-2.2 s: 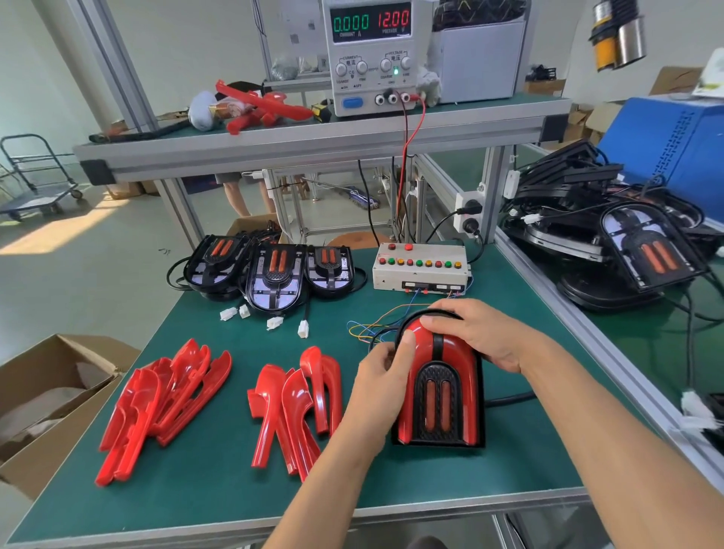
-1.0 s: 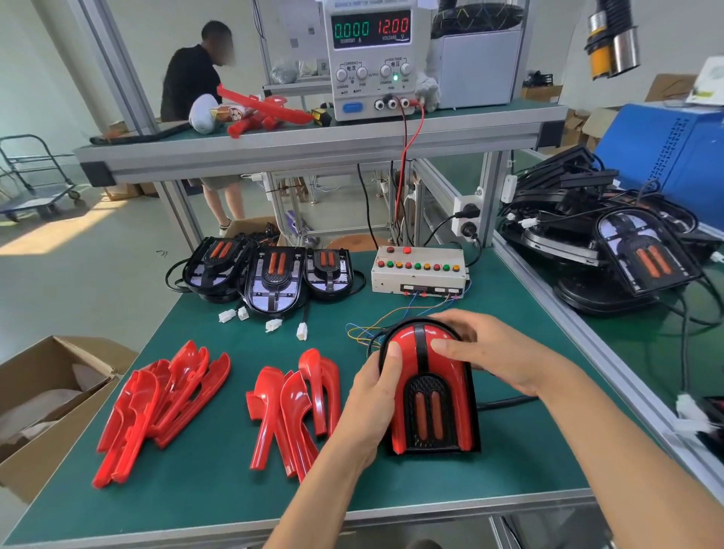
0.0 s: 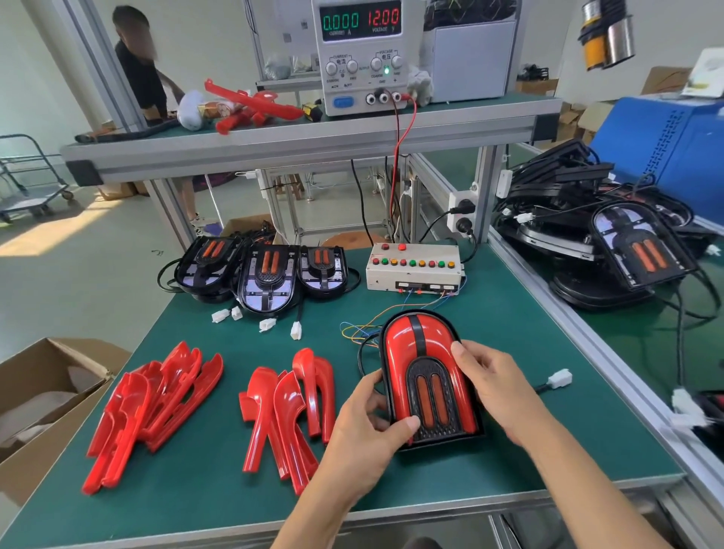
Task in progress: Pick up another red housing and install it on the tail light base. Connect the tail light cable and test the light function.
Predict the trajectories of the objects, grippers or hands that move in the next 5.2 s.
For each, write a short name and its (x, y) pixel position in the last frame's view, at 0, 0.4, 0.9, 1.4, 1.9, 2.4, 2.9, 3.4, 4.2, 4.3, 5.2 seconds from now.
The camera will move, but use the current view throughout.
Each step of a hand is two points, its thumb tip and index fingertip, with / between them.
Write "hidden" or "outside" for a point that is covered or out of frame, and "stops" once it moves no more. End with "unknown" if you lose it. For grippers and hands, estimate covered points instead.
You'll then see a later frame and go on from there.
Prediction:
assembled red and black tail light with cable: (430, 380) (430, 379) (482, 411) (501, 410) (502, 406) (499, 401) (491, 393) stops
white test connector with colored wires: hidden hidden (401, 361) (401, 361) (401, 361) (405, 354) (380, 326) (378, 325) (384, 332) stops
left hand: (415, 421)/(398, 375) (423, 427)/(405, 385) (464, 442)/(461, 406) (481, 429)/(477, 402) (445, 373)/(434, 393) (398, 347)/(403, 357) (381, 316)/(386, 324) (377, 315)/(383, 327) (388, 326)/(391, 332) stops
right hand: (449, 345)/(431, 351) (541, 367)/(567, 410) (499, 288)/(497, 290) (442, 298)/(441, 300) (426, 300)/(423, 303) (412, 309)/(411, 312) (392, 326)/(400, 330) (390, 333)/(400, 336) (383, 331)/(399, 333) (382, 329)/(399, 332) (380, 334)/(397, 343)

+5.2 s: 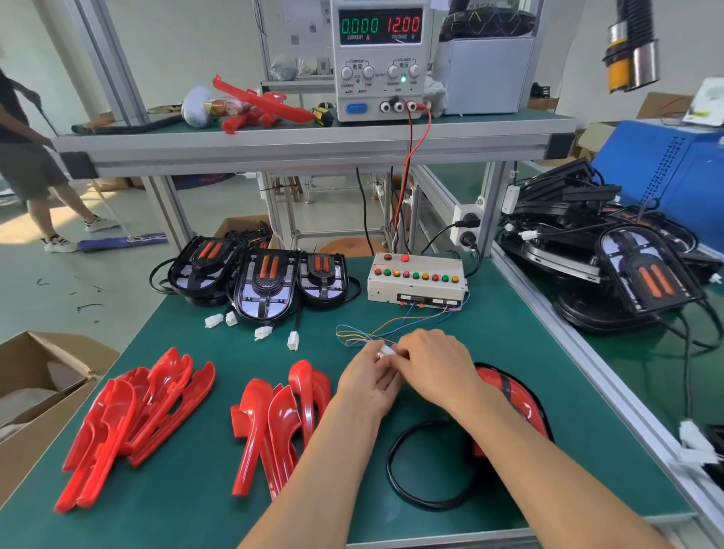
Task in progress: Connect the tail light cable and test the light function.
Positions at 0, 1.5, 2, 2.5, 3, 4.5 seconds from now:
assembled red and black tail light with cable: (508, 421) (488, 370) stops
white test connector with colored wires: (384, 351) (397, 344) stops
left hand: (390, 344)/(394, 352) (348, 309)/(353, 320) (372, 281)/(383, 263) (370, 281)/(378, 267) (370, 286)/(379, 268) (383, 290)/(397, 269)
right hand: (383, 350)/(399, 360) (527, 372)/(499, 373) stops

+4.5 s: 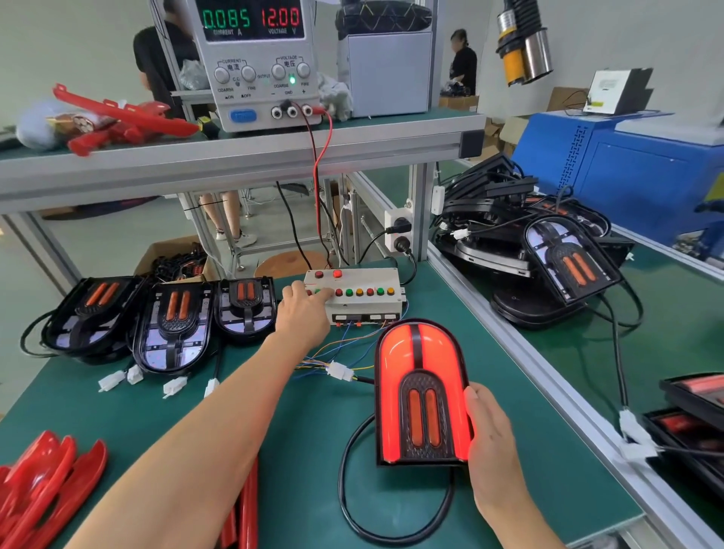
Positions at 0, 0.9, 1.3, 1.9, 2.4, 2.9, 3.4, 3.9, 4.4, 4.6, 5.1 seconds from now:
assembled red and black tail light with cable: (422, 394) (423, 394) (423, 394) (426, 393) (439, 422) (440, 450) (451, 448) (451, 448) (451, 448) (451, 448) (450, 456)
white test connector with colored wires: (335, 370) (335, 370) (335, 370) (335, 370) (340, 383) (339, 406) (337, 395) (333, 410) stops
left hand: (314, 314)/(327, 287) (349, 320)/(377, 285) (353, 322)/(377, 285) (352, 305)/(356, 298) (338, 386)/(344, 373) (332, 405)/(342, 394) (320, 396)/(326, 387) (320, 408)/(319, 403) (349, 440)/(347, 418) (366, 452)/(356, 425) (371, 440)/(363, 451)
right hand: (466, 387)/(442, 395) (466, 388)/(443, 397) (468, 387)/(442, 391) (468, 388)/(443, 397) (480, 401)/(455, 416) (476, 398)/(482, 449) (331, 404)/(345, 398) (335, 417)/(358, 414) (371, 410)/(366, 399) (497, 410)/(508, 417) (473, 430)/(490, 490)

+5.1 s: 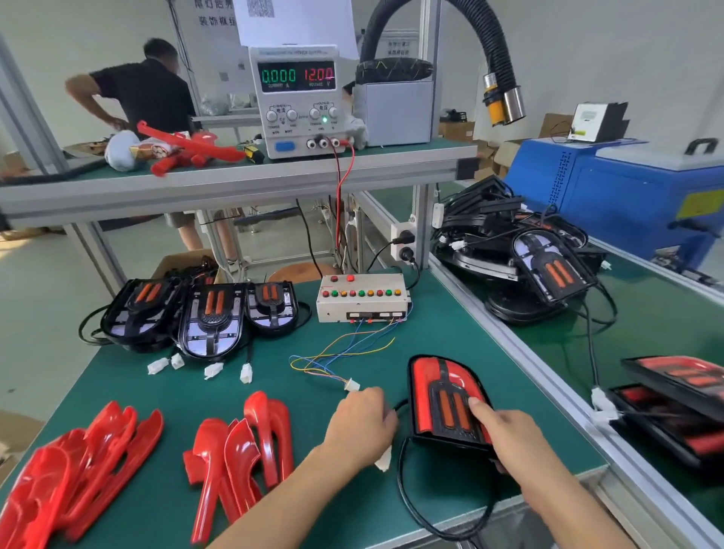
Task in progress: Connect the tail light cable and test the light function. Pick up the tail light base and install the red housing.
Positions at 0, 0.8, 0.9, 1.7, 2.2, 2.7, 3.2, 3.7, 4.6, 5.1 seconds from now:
assembled red and black tail light with cable: (450, 405) (611, 448) (703, 456) outside outside outside hidden hidden hidden hidden
black tail light base with orange strips: (212, 319) (212, 319) (212, 319) (212, 319) (212, 319) (212, 319) (212, 319) (212, 319) (246, 301) (338, 391)
left hand: (385, 407)/(379, 415) (495, 446)/(513, 431) (555, 433)/(585, 424) outside outside (620, 439)/(652, 430) (309, 346)/(320, 334) (184, 338)/(174, 345) (181, 306)/(187, 310) (291, 347)/(297, 341)
right hand: (469, 396)/(483, 443) (643, 451)/(611, 448) (716, 472)/(693, 467) outside outside outside (381, 376)/(378, 369) (366, 383)/(361, 393) (371, 378)/(366, 387) (368, 329)/(351, 326)

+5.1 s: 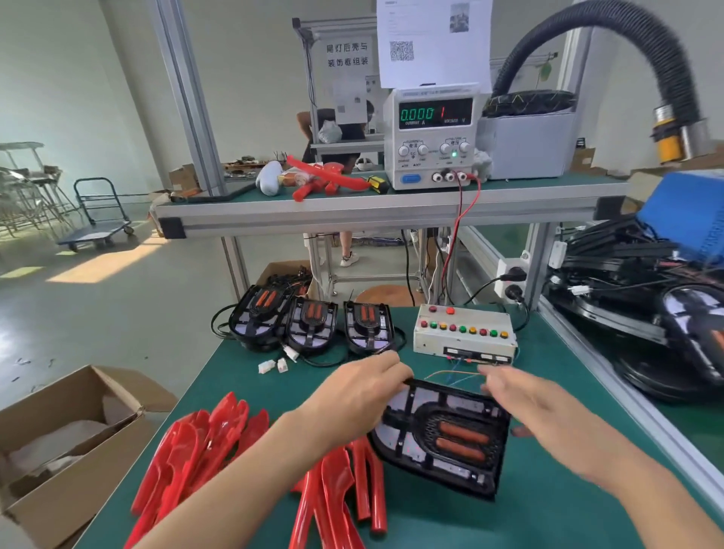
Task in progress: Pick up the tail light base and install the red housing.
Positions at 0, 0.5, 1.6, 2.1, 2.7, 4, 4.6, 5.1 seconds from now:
black tail light base with orange strips: (441, 436) (459, 492) (460, 497) (457, 500) (461, 504) (459, 509) (453, 505) (447, 505)
curved red plastic housing: (337, 498) (337, 498) (335, 500) (475, 446) (480, 470) (484, 482) (479, 474) (471, 472)
left hand: (400, 379)/(405, 374) (386, 371)/(377, 382) (350, 437)/(342, 422) (438, 405)/(433, 386) (464, 411)/(461, 408) (467, 461)/(465, 418) (452, 423)/(439, 424) (454, 434)/(449, 429)
right hand: (494, 380)/(467, 370) (497, 485)/(491, 507) (504, 492)/(490, 511) (506, 493)/(497, 486) (516, 498)/(497, 481) (504, 517)/(496, 477) (503, 527)/(495, 472) (492, 517)/(491, 471)

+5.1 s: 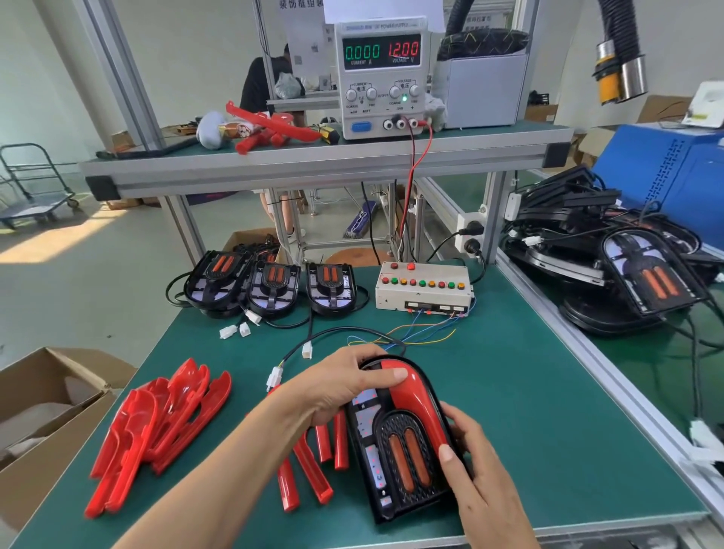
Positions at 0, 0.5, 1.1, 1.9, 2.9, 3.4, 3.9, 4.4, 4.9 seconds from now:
black tail light base with orange strips: (400, 439) (401, 437) (405, 441) (408, 441) (406, 443) (407, 443) (406, 439) (406, 419) (409, 423)
curved red plastic housing: (424, 410) (426, 409) (430, 413) (428, 420) (426, 420) (426, 420) (429, 415) (430, 391) (431, 396)
left hand: (405, 376)/(402, 372) (409, 378)/(410, 370) (411, 384)/(408, 375) (416, 382)/(408, 376) (398, 364)/(406, 372) (398, 363)/(402, 373) (403, 382)/(401, 376) (391, 359)/(397, 361) (392, 362)/(399, 363)
right hand: (440, 445)/(439, 405) (443, 453)/(441, 406) (441, 460)/(433, 418) (409, 364)/(392, 365) (408, 361)/(392, 369) (407, 362)/(394, 373) (428, 443)/(417, 431) (464, 419)/(429, 437) (452, 439)/(431, 431)

